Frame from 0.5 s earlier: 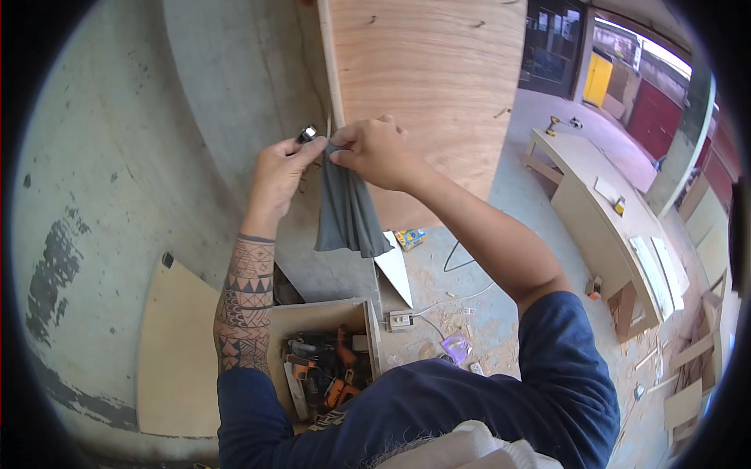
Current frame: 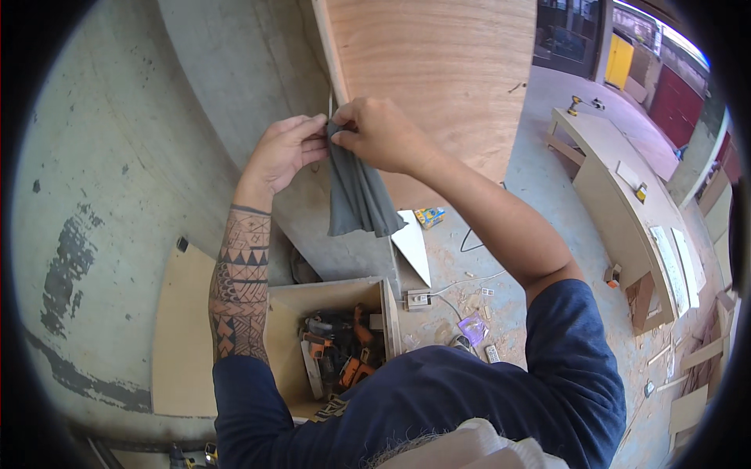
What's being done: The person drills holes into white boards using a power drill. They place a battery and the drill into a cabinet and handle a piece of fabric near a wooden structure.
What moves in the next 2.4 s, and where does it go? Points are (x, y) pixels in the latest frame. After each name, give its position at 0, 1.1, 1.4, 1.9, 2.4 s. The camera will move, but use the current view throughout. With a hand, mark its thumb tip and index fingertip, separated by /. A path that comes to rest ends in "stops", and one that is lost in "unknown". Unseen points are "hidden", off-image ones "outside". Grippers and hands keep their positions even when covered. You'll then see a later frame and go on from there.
gray cloth: (357, 190) (320, 178) (328, 189) hidden hidden
left hand: (318, 110)/(326, 119) (299, 115)/(299, 114) (300, 134)/(298, 134) (314, 213)/(316, 212) (463, 289)/(462, 294)
right hand: (340, 133)/(340, 123) (344, 131)/(343, 118) (340, 145)/(344, 130) (588, 242)/(584, 242) (608, 203)/(603, 206)

